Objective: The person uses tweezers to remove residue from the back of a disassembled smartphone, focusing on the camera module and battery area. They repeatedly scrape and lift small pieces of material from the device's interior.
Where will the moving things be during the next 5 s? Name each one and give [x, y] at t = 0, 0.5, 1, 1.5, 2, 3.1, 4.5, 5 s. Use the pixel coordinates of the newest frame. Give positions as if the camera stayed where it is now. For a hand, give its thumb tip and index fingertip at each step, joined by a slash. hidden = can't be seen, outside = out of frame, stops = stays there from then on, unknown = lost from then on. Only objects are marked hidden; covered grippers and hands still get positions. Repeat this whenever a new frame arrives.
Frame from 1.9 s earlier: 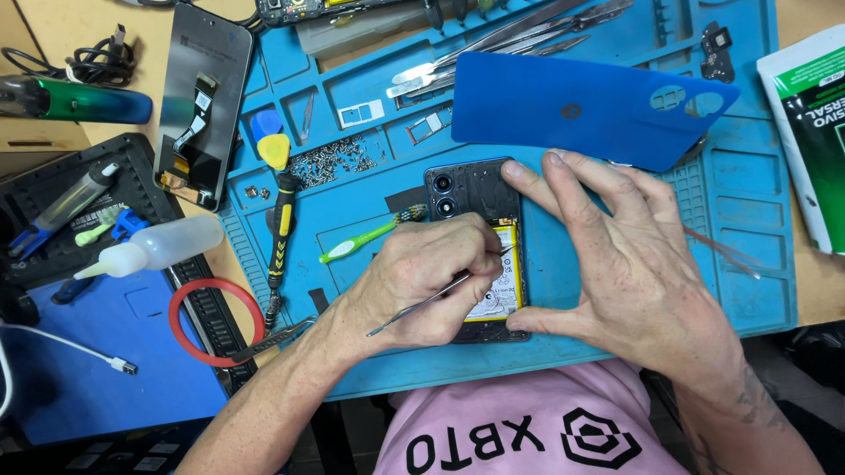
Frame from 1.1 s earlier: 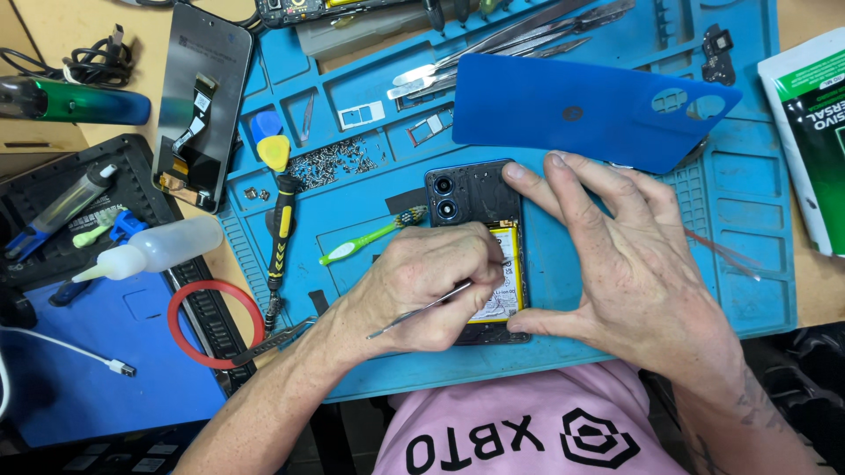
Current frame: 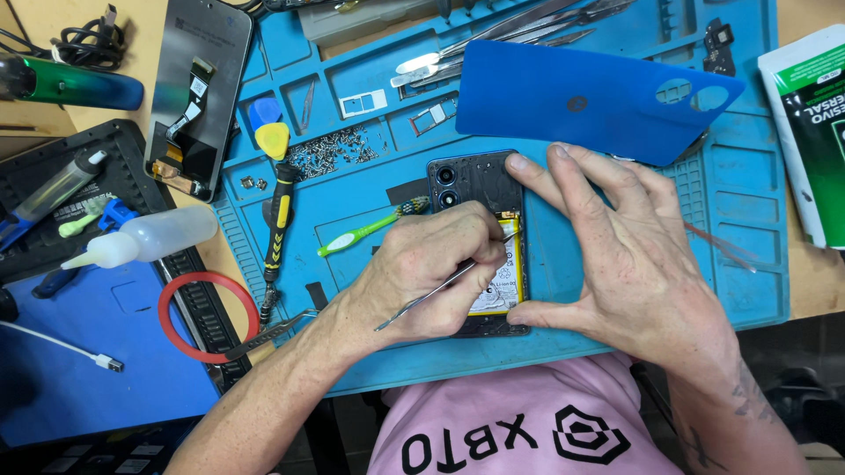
thin metal tweezers tool: [440, 288] [443, 280] [439, 278] [441, 275] [442, 274] [429, 272] [414, 273] [410, 275]
left hand: [484, 251]/[479, 271] [487, 237]/[488, 253] [481, 237]/[484, 252] [481, 236]/[483, 248] [476, 229]/[482, 243] [491, 247]/[471, 259] [474, 235]/[452, 244] [473, 238]/[451, 247]
right hand: [500, 322]/[548, 157] [500, 325]/[548, 159] [499, 323]/[546, 157] [499, 325]/[546, 157] [499, 327]/[545, 157] [499, 331]/[539, 157] [536, 350]/[528, 274] [540, 232]/[555, 198]

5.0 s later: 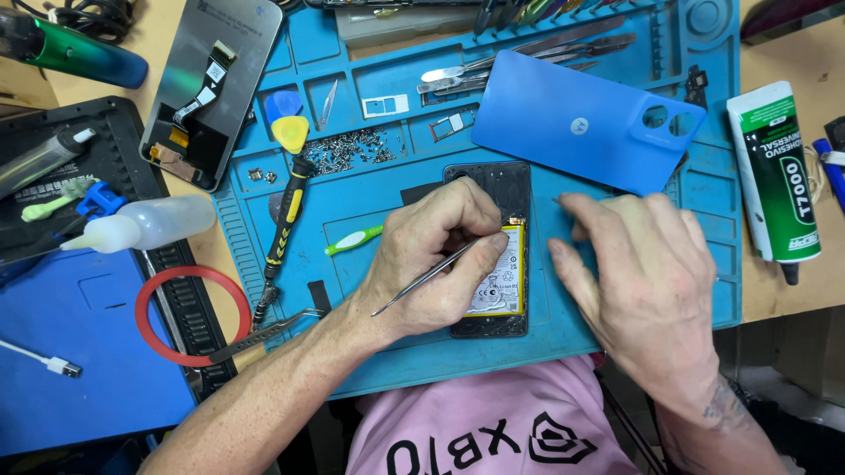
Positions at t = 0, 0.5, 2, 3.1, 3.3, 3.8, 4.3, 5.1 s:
thin metal tweezers tool: [437, 269] [462, 284] [473, 258] [466, 267] [470, 261] [446, 265] [449, 284] [468, 298]
opened smartphone with yellow-edged battery: [487, 249] [487, 249] [499, 246] [499, 244] [500, 244] [498, 248] [498, 248] [502, 239]
left hand: [499, 236]/[480, 243] [501, 250]/[502, 255] [510, 219]/[509, 233] [503, 241]/[508, 248] [509, 224]/[511, 233] [514, 246]/[492, 255] [511, 268]/[492, 273] [502, 269]/[504, 283]
right hand: [552, 236]/[568, 204] [547, 224]/[555, 213] [515, 272]/[546, 215] [514, 274]/[544, 214] [515, 273]/[546, 214] [530, 302]/[522, 242] [530, 288]/[547, 198] [499, 345]/[591, 191]

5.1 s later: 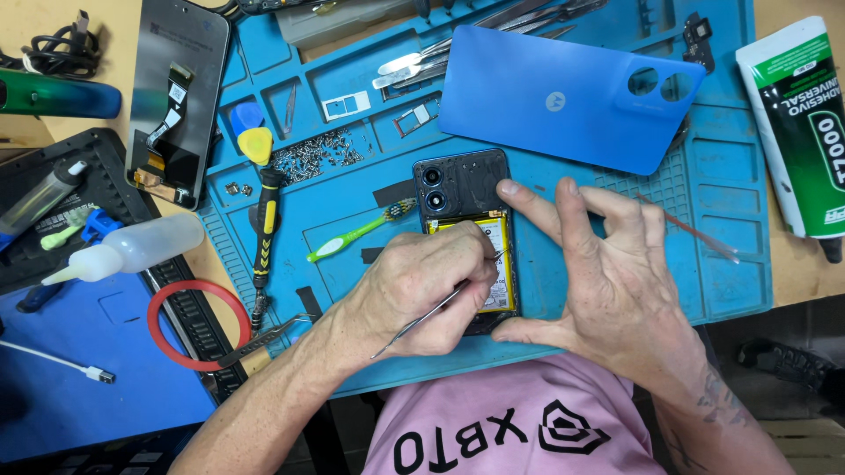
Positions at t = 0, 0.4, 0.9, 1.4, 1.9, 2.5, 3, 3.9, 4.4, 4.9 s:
thin metal tweezers tool: [437, 305] [437, 303] [435, 300] [433, 303] [434, 305] [431, 305] [432, 305] [408, 294] [425, 343] [440, 339]
left hand: [473, 272]/[473, 287] [473, 265]/[471, 283] [475, 267]/[467, 289] [480, 271]/[469, 291] [481, 272]/[470, 292] [480, 276]/[469, 293] [479, 277]/[474, 294] [474, 290]/[454, 294] [482, 316]/[470, 336] [482, 294]/[486, 314]
right hand: [480, 349]/[554, 185] [481, 348]/[556, 185] [477, 342]/[551, 181] [473, 340]/[551, 181] [476, 339]/[552, 182] [477, 338]/[551, 179] [475, 337]/[553, 176] [509, 277]/[512, 255] [519, 303]/[521, 304] [527, 311]/[531, 308]

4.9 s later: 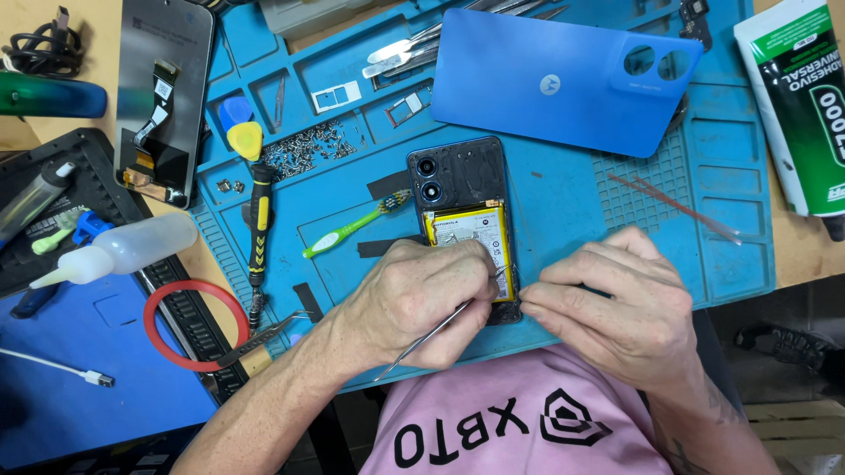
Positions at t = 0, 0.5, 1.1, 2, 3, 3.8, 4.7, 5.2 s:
left hand: [475, 283]/[480, 303] [473, 286]/[471, 305] [469, 286]/[473, 303] [479, 288]/[467, 307] [486, 288]/[485, 305] [488, 301]/[482, 323] [480, 308]/[480, 323] [486, 312]/[482, 331]
right hand: [521, 299]/[526, 296] [537, 266]/[533, 278] [533, 272]/[530, 284] [489, 341]/[510, 224] [490, 337]/[507, 227] [491, 339]/[507, 232] stops

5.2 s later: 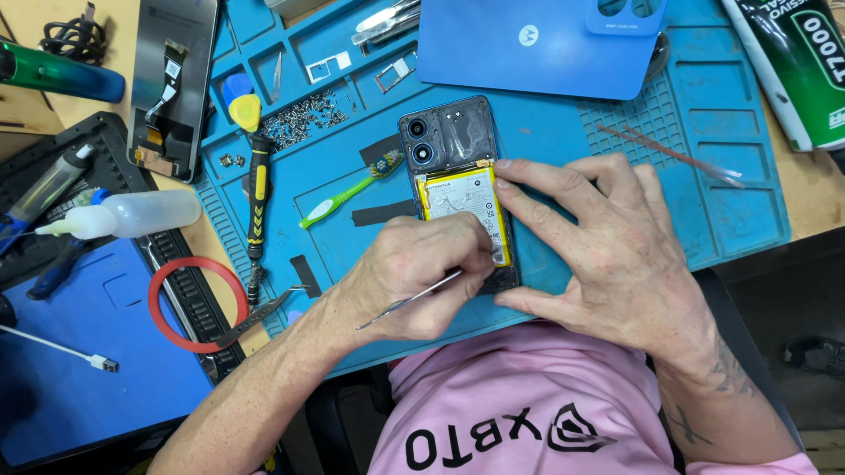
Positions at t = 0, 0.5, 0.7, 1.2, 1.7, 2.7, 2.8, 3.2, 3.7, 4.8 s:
thin metal tweezers tool: [426, 290] [427, 293] [427, 293] [426, 294] [426, 294] [406, 266] [406, 265] [403, 263] [404, 263] [407, 282]
left hand: [479, 261]/[474, 279] [479, 267]/[474, 282] [479, 267]/[472, 284] [480, 268]/[475, 282] [478, 269]/[476, 282] [473, 260]/[449, 267] [470, 262]/[447, 268] [467, 260]/[446, 265] [470, 260]/[449, 266] [466, 269]/[454, 274]
right hand: [488, 301]/[496, 185] [489, 300]/[495, 186] [486, 301]/[495, 186] [488, 298]/[494, 183] [488, 300]/[495, 182] [510, 242]/[539, 255] [517, 218]/[545, 236] [501, 201]/[538, 223] [522, 210]/[534, 224] [507, 240]/[542, 275]

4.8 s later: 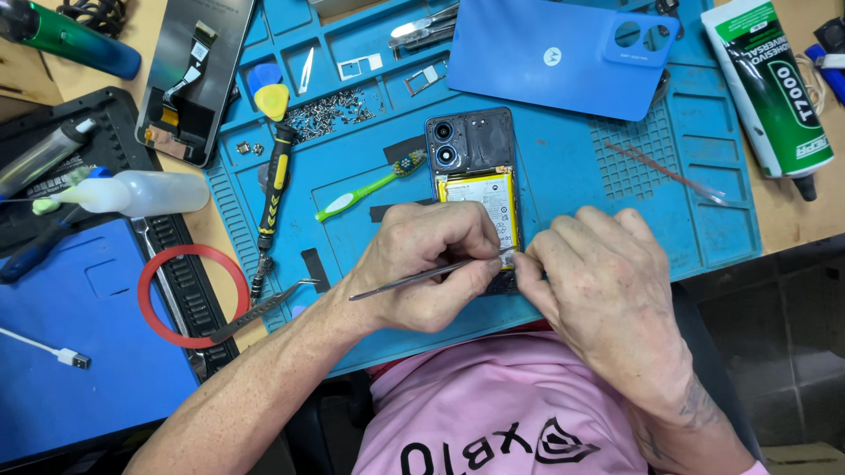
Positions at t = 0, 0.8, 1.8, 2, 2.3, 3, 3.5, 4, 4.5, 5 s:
thin metal tweezers tool: [430, 274] [463, 307] [452, 305] [448, 294] [461, 277] [513, 293] [519, 287] stops
opened smartphone with yellow-edged battery: [475, 201] [475, 201] [470, 186] [472, 186] [480, 187] [497, 182] stops
left hand: [489, 264]/[478, 268] [491, 282]/[496, 294] [486, 268]/[494, 278] [495, 269]/[492, 276] [523, 270]/[507, 276] [551, 244]/[549, 259] [558, 242]/[557, 258] [563, 242]/[558, 261] [562, 240]/[553, 259] [559, 237]/[558, 252]
right hand: [519, 242]/[553, 276] [506, 315]/[522, 214] [504, 281]/[504, 182] [504, 279]/[506, 186] [526, 271]/[527, 194] [551, 263]/[546, 183] stops

